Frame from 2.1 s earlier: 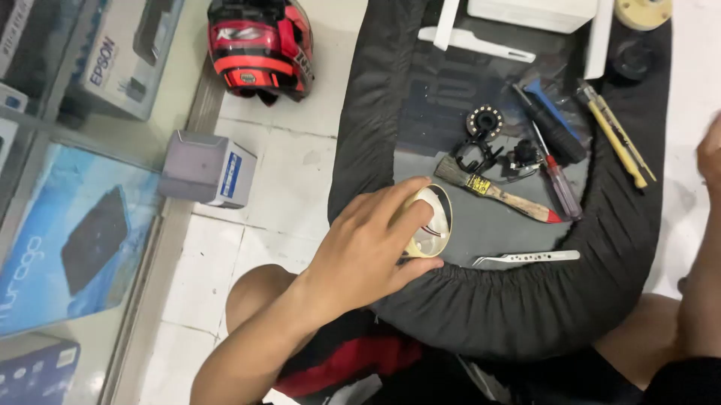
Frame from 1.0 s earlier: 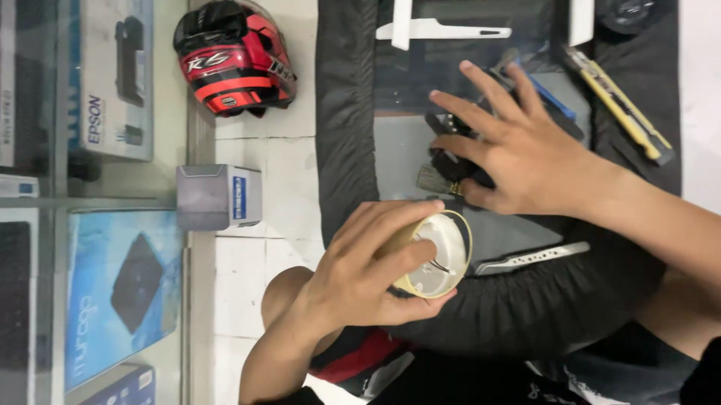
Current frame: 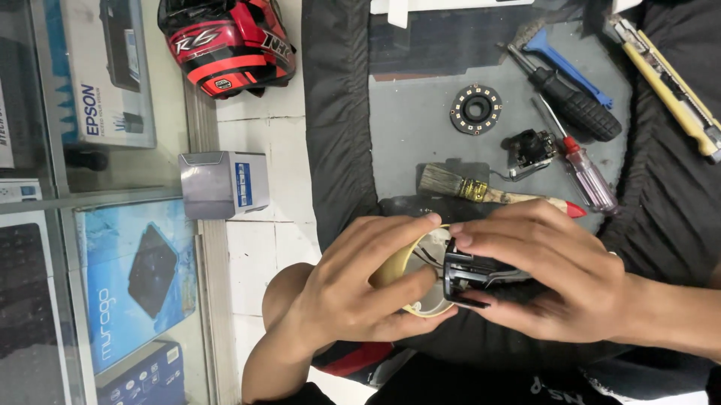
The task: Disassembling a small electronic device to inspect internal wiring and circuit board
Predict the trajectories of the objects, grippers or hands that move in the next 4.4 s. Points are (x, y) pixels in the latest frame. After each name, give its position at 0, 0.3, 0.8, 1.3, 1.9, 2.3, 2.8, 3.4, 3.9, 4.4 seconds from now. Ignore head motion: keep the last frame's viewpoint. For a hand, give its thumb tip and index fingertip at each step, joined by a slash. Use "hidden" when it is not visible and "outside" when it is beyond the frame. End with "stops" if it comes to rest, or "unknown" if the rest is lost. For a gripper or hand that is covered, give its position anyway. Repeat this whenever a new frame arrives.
cream cylindrical camera housing with cable: (421, 272) (425, 277) (427, 285) (433, 287) (430, 289) (429, 291) (431, 291) (429, 295) stops
black plastic mounting bracket: (473, 278) (455, 279) (444, 295) (447, 293) (436, 290) (432, 295) (433, 295) (432, 300) (428, 296) (426, 297)
left hand: (458, 300)/(429, 273) (458, 310)/(421, 264) (454, 324)/(424, 271) (456, 318)/(426, 277) (453, 319)/(419, 282) (437, 339)/(418, 283) (433, 339)/(415, 286) (431, 344)/(413, 295) (434, 303)/(442, 245) (424, 317)/(431, 260)
right hand: (466, 300)/(469, 242) (465, 305)/(456, 256) (464, 303)/(454, 269) (470, 300)/(458, 272) (461, 300)/(459, 275) (466, 317)/(462, 288) (481, 319)/(457, 290) (467, 325)/(457, 296) (463, 317)/(460, 286) (469, 321)/(458, 281)

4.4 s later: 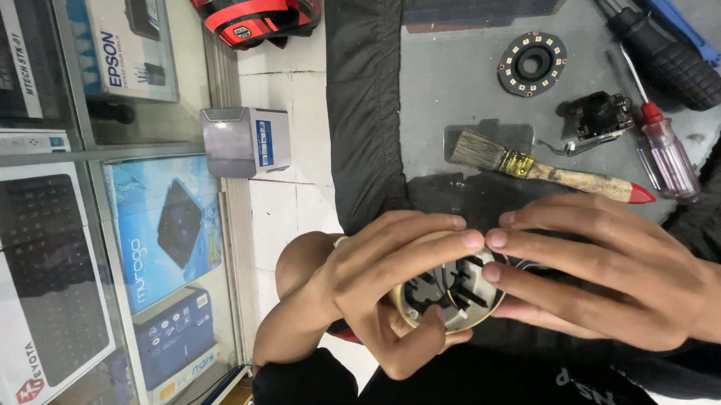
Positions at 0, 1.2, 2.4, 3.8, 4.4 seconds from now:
black plastic mounting bracket: (451, 288) (451, 298) (467, 283) (457, 280) (456, 276)
left hand: (446, 307)/(462, 247) (454, 311)/(467, 278) (452, 309)/(491, 279) (473, 300)/(465, 297) (451, 291)/(474, 282)
right hand: (497, 314)/(489, 270) (495, 289)/(481, 268) (490, 332)/(484, 312) (554, 345)/(518, 311) (553, 335)/(507, 296)

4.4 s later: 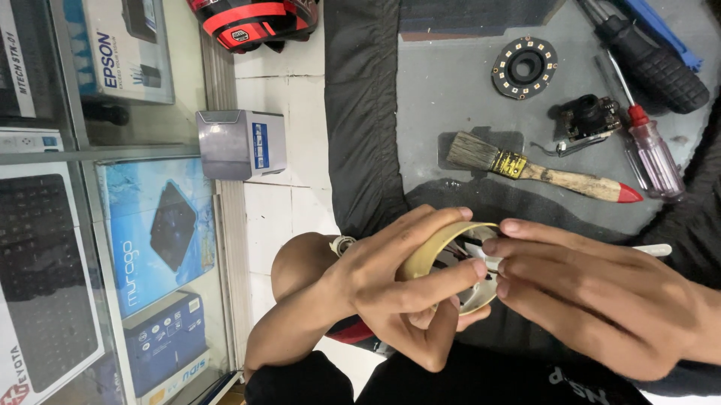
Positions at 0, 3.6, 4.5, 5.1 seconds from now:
cream cylindrical camera housing with cable: (451, 268) (417, 284) (446, 360) (453, 357)
black plastic mounting bracket: (451, 270) (409, 294) (439, 375) (439, 380)
left hand: (446, 286)/(468, 275) (456, 317)/(412, 265) (442, 370)/(451, 351) (445, 376)/(457, 355)

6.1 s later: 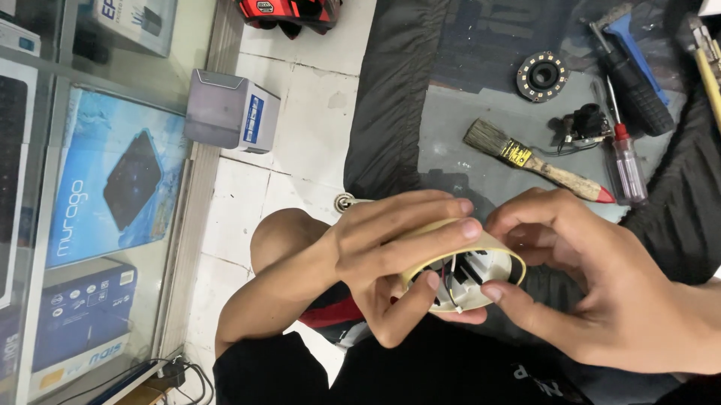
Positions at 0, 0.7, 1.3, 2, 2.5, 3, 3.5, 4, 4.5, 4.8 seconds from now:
cream cylindrical camera housing with cable: (464, 267) (466, 261) (465, 258) (474, 244) (479, 243) (474, 239) (478, 238) (477, 237) (470, 248) (471, 256)
black plastic mounting bracket: (457, 270) (462, 269) (462, 265) (462, 245) (473, 242) (471, 242) (473, 241) (464, 241) (461, 253) (460, 263)
left hand: (443, 278)/(453, 245) (490, 301)/(438, 290) (490, 293)/(440, 290) (492, 263)/(465, 240) (515, 280)/(450, 260) (509, 272)/(460, 247) (512, 276)/(447, 255) (509, 277)/(472, 243) (503, 290)/(442, 262) (498, 300)/(421, 275)
right hand: (498, 294)/(494, 233) (495, 281)/(493, 237) (495, 277)/(490, 234) (585, 190)/(579, 152) unknown

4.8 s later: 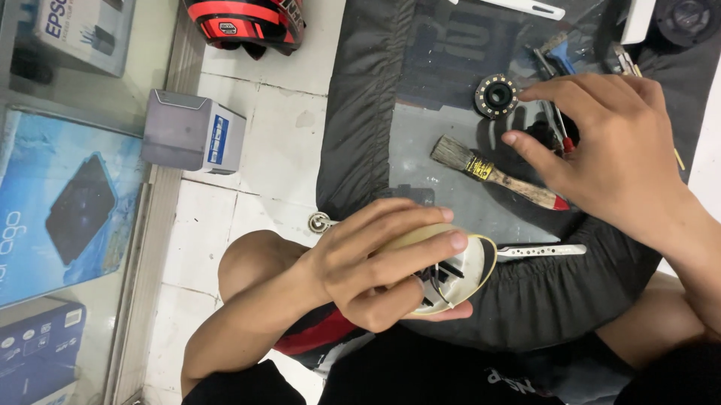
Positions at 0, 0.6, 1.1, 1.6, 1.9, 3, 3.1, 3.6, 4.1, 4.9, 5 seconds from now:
cream cylindrical camera housing with cable: (448, 267) (439, 286) (437, 288) (440, 283) (443, 278) (448, 271) (454, 270) (454, 264) (452, 263) (452, 257) (452, 257)
black plastic mounting bracket: (438, 275) (426, 296) (425, 300) (430, 295) (435, 288) (445, 283) (455, 280) (456, 272) (456, 272) (465, 265) (467, 264)
camera circuit board with lens and wires: (542, 135) (542, 135) (542, 135) (542, 135) (539, 135) (546, 235) (534, 231) (568, 211) (642, 174) (611, 166) (604, 169)
left hand: (477, 308)/(402, 288) (470, 335)/(382, 310) (469, 336)/(378, 313) (472, 320)/(387, 310) (479, 317)/(391, 303) (476, 316)/(422, 298) (482, 315)/(427, 291) (483, 307)/(424, 283) (485, 304)/(422, 283) (487, 293)/(441, 275) (489, 291)/(449, 270)
right hand: (513, 134)/(529, 98) (506, 135)/(532, 101) (503, 135)/(526, 101) (589, 102)/(603, 78) (551, 145)/(553, 104) (567, 227)/(536, 213) (552, 223)/(520, 212) (592, 216)/(570, 187) (676, 185)/(659, 154) (635, 173)/(642, 146) (627, 177)/(631, 154)

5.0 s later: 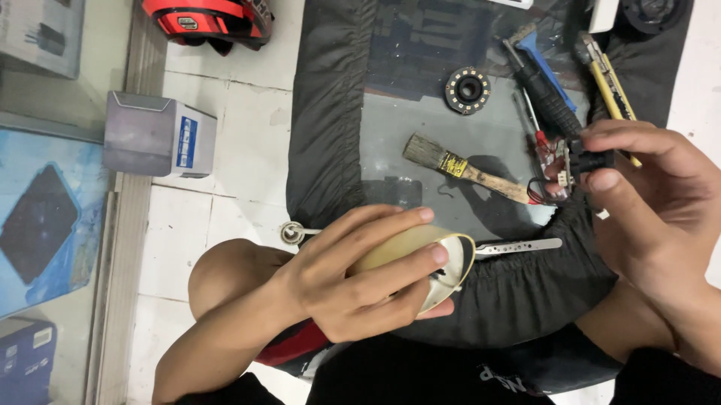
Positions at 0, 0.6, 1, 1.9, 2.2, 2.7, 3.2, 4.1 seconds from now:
cream cylindrical camera housing with cable: (419, 266) (421, 228) (419, 223) (418, 216) (416, 221) (415, 225) (418, 227) (419, 218)
camera circuit board with lens and wires: (572, 164) (515, 222) (507, 222) (501, 218) (502, 248) (495, 255) (487, 246) (487, 232)
left hand: (458, 301)/(417, 280) (454, 256)/(424, 255) (445, 258)/(445, 249) (447, 254)/(438, 251) (452, 256)/(443, 248) (425, 275)/(436, 261) (439, 262)/(436, 249) (446, 244)/(447, 243)
right hand: (595, 171)/(599, 146) (535, 223)/(515, 199) (529, 218)/(505, 201) (521, 236)/(494, 199) (516, 270)/(503, 226) (508, 278)/(496, 232) (499, 261)/(487, 225) (488, 251)/(484, 215)

